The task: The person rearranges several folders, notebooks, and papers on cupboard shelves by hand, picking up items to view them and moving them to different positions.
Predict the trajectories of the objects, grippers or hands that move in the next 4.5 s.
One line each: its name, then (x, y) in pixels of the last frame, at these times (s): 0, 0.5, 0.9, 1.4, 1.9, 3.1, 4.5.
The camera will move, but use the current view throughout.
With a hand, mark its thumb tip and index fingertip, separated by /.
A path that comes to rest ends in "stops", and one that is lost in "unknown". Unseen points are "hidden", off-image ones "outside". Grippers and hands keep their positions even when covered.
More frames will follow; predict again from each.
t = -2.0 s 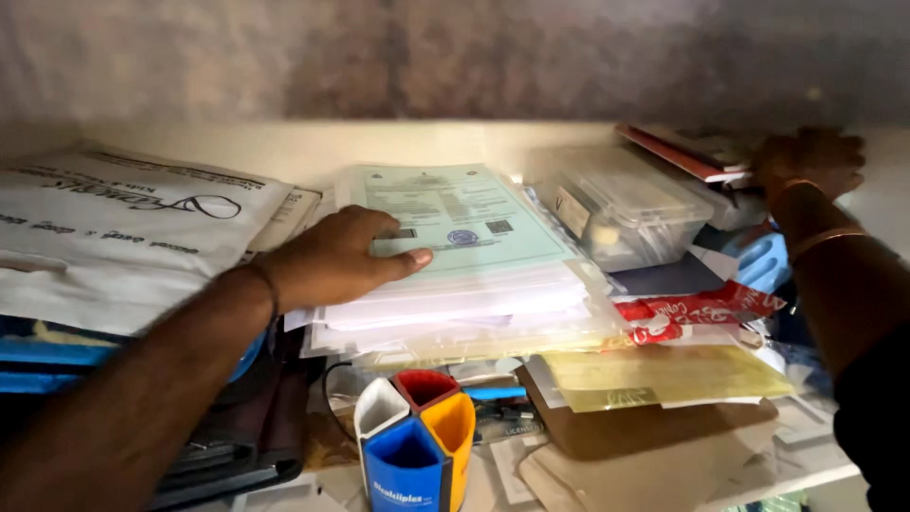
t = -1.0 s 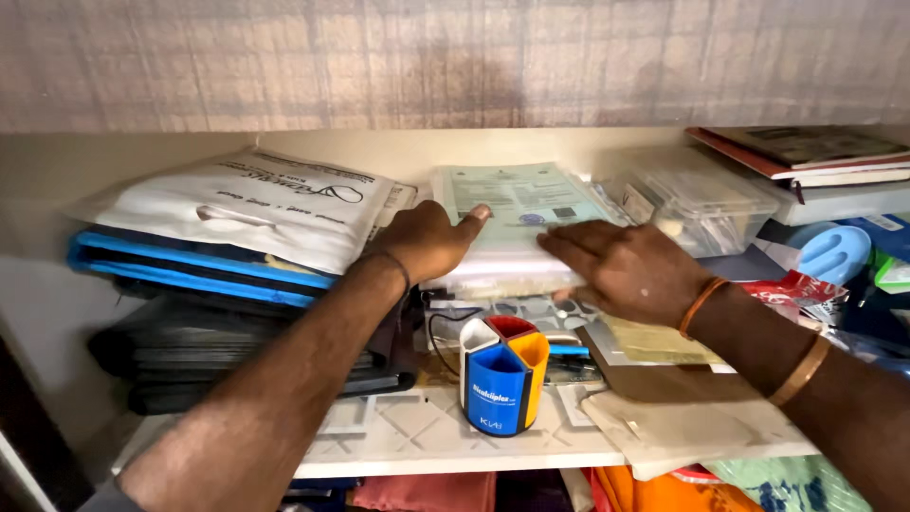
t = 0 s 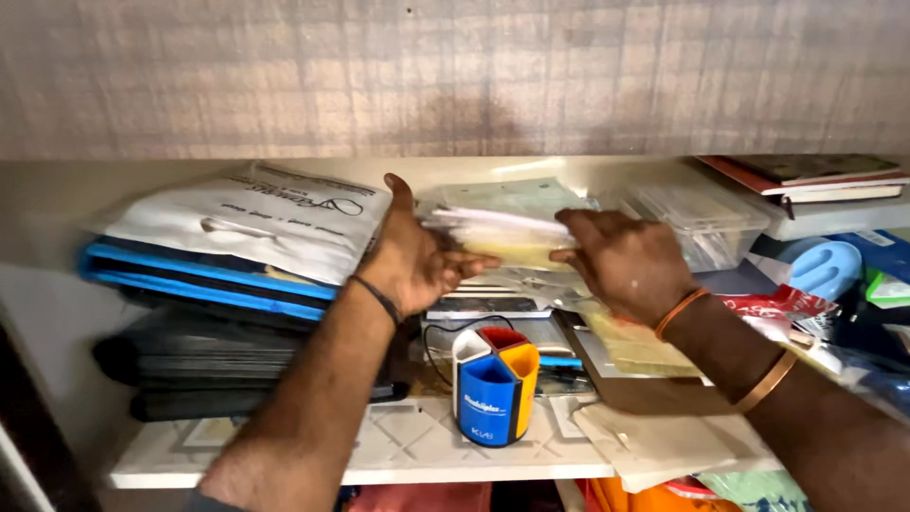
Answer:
stack of documents with pale green certificate on top: (505, 223) (516, 236) (538, 239) (561, 244) (683, 368) outside (489, 477)
left hand: (390, 169)/(468, 222) (480, 242)/(486, 241) (476, 225)/(480, 223) (492, 228)/(498, 227) outside/(633, 384) outside (489, 491)/(480, 471)
right hand: (557, 261)/(567, 223) (582, 293)/(583, 264) (619, 223)/(615, 246) (650, 231)/(630, 243) (806, 384)/(746, 381) outside (592, 412)/(579, 406)

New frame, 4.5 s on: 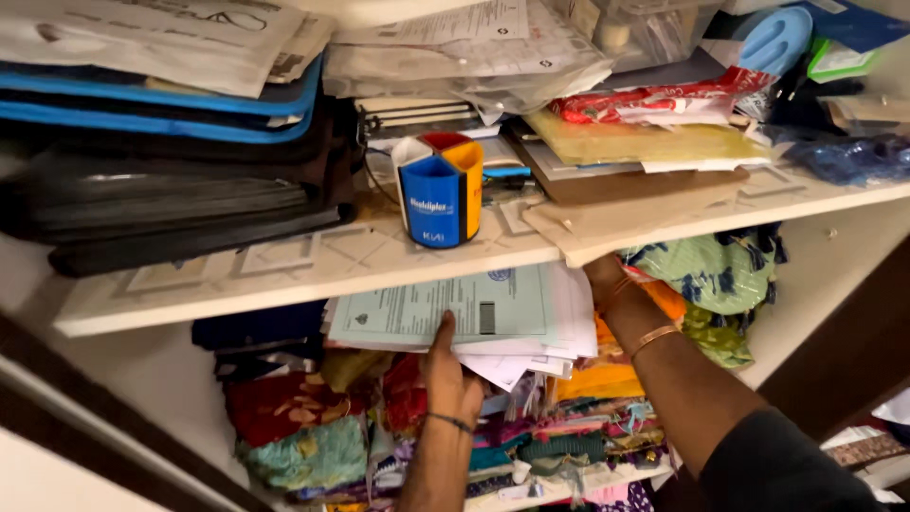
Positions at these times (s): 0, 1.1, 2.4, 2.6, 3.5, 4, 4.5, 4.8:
white printed sheet: (455, 31) (455, 31) (455, 31) (455, 31) (455, 31) (455, 31) (438, 41) (439, 13)
clear patterned plastic document folder: (462, 68) (462, 68) (469, 67) (460, 70) (448, 76) (451, 79) (450, 82) (450, 67)
left hand: (455, 318)/(446, 305) (466, 278)/(469, 268) (395, 102)/(410, 94) (397, 104)/(407, 97) (403, 126)/(408, 110) (431, 74)/(406, 107) (392, 110)/(406, 99) (395, 107)/(399, 104)
right hand: (546, 237)/(534, 236) (573, 322)/(576, 323) (534, 56)/(526, 21) (496, 85)/(494, 7) (491, 72)/(482, 54) (505, 80)/(516, 71) (489, 81)/(471, 63) (496, 23)/(504, 17)

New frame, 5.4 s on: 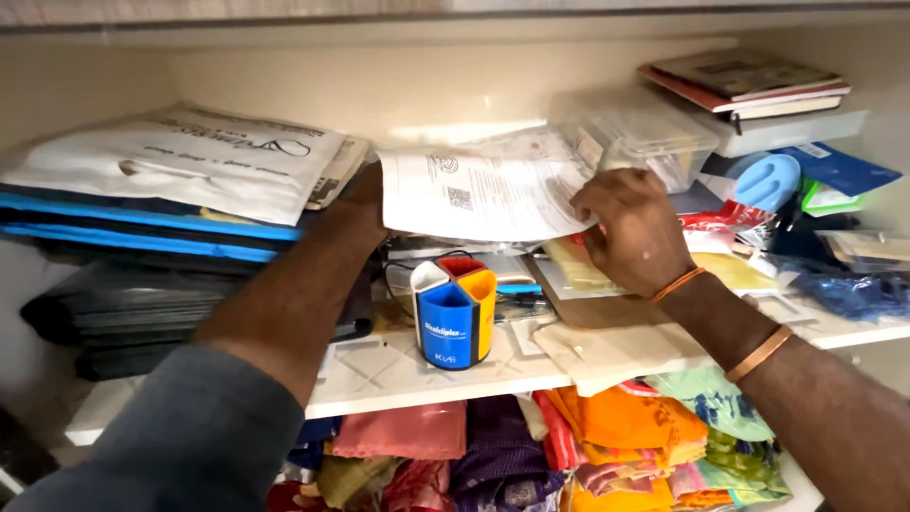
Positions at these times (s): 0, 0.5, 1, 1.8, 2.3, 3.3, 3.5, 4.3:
white printed sheet: (486, 196) (492, 182) (546, 221) (548, 194) (505, 204) (484, 202) (486, 215) (465, 192)
clear patterned plastic document folder: (512, 149) (513, 160) (506, 174) (482, 137) (480, 148) (490, 165) (487, 162) (474, 177)
left hand: (442, 182)/(448, 179) (441, 196)/(436, 184) (418, 194)/(424, 184) (403, 234)/(438, 151) (391, 201)/(442, 145) (400, 225)/(448, 167) (382, 203)/(448, 165) (414, 228)/(440, 187)
right hand: (590, 229)/(580, 209) (576, 229)/(556, 202) (645, 258)/(622, 223) (613, 263)/(567, 230) (580, 242)/(552, 233) (513, 267)/(486, 255) (496, 224)/(506, 212) (489, 229)/(468, 201)

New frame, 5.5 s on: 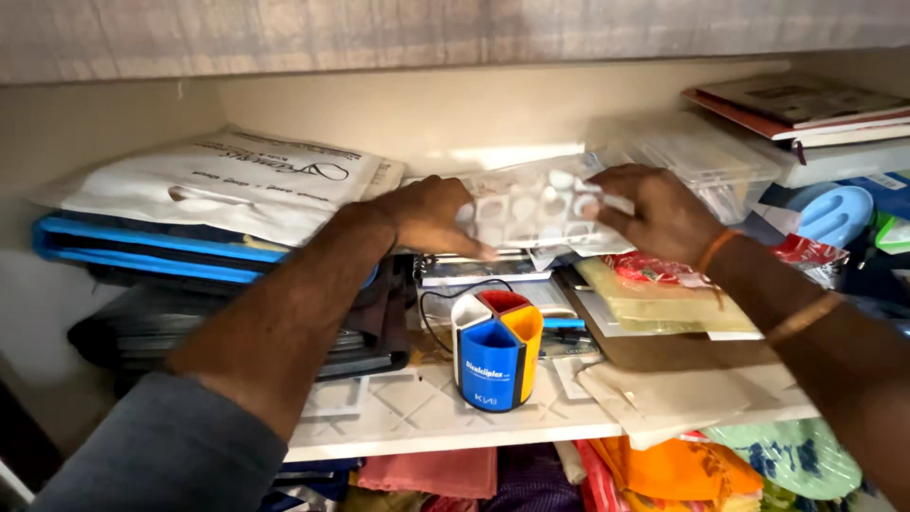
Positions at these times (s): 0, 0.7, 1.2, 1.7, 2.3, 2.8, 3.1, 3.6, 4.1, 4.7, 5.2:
clear patterned plastic document folder: (529, 206) (544, 184) (538, 169) (563, 141) (525, 194) (243, 196) (264, 188) (225, 178) (211, 177) (237, 193) (229, 185)
small pale green paper slip: hidden (570, 222) (570, 222) (570, 222) (570, 222) (570, 222) (565, 213) (545, 155) (395, 274) (326, 268) (333, 229)
left hand: (481, 258)/(459, 229) (473, 213)/(473, 210) (444, 201)/(443, 197) (447, 196)/(444, 118) (498, 268)/(514, 232) (205, 246)/(233, 222) (238, 242)/(241, 221) (333, 232)/(298, 201) (331, 195)/(324, 185) (322, 182)/(315, 167) (327, 175)/(313, 163)
right hand: (589, 215)/(590, 198) (593, 184)/(613, 211) (567, 173)/(561, 168) (610, 152)/(599, 155) (606, 175)/(585, 168) (441, 151)/(456, 156) (585, 239)/(609, 214) (576, 171)/(576, 177) (485, 187)/(477, 191) (431, 167)/(425, 164) (393, 183)/(389, 187)

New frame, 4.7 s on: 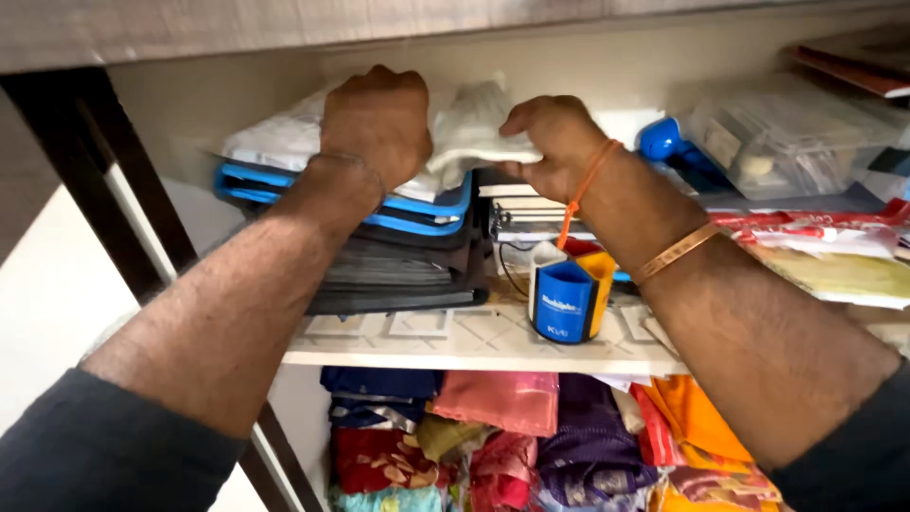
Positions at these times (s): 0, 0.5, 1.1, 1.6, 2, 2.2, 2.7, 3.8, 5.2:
clear patterned plastic document folder: (334, 139) (327, 131) (315, 129) (329, 133) (314, 133) (313, 131) (308, 134) (327, 127) (327, 127)
small pale green paper slip: (476, 131) (453, 133) hidden hidden hidden hidden hidden hidden hidden
black spiral notebooks: (523, 199) (523, 199) (523, 199) (523, 199) (523, 199) (523, 199) (523, 199) (536, 162) (617, 176)
left hand: (409, 129)/(403, 115) (414, 122)/(402, 111) (411, 121)/(404, 115) (406, 223)/(395, 162) (402, 222)/(385, 160) (403, 220)/(377, 168) (401, 218)/(389, 157) (536, 169)/(524, 178) (556, 155)/(566, 158)
right hand: (507, 117)/(501, 116) (469, 135)/(464, 140) (415, 152)/(402, 151) (443, 126)/(457, 116) (402, 119)/(394, 118) (416, 136)/(398, 128) (420, 160)/(385, 143) (560, 204)/(558, 182) (684, 199)/(672, 152)

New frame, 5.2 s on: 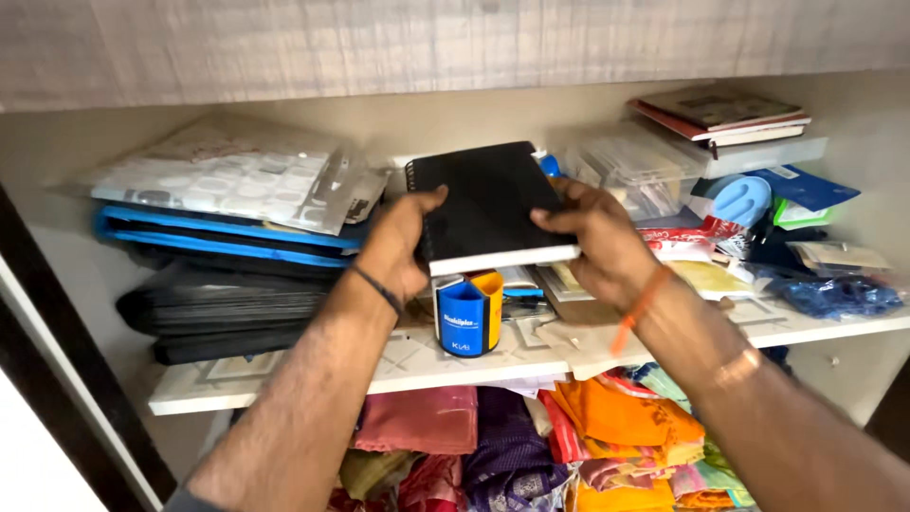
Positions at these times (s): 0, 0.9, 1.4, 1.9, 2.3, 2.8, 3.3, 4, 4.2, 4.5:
black spiral notebooks: (488, 206) (401, 258) (468, 246) (475, 238) (474, 239) (478, 264) (481, 252) (478, 248) (471, 256) (474, 264)
multicoloured pen holder: (468, 310) (586, 244) (697, 126) (620, 137) (621, 125) (629, 108) stops
left hand: (444, 192)/(454, 195) (336, 259)/(336, 244) (404, 266)/(401, 254) (417, 268)/(414, 253) (419, 270)/(416, 256) (446, 267)/(440, 251) (453, 268)/(431, 238) (456, 274)/(399, 219) (455, 275)/(402, 224) (454, 277)/(403, 228)
right hand: (541, 222)/(531, 187) (569, 261)/(600, 205) (683, 122)/(725, 92) (627, 137)/(643, 118) (617, 120)/(650, 102) (524, 265)/(507, 254) (503, 274)/(529, 224) (502, 276)/(515, 237) (501, 279)/(513, 242) (499, 278)/(521, 235)

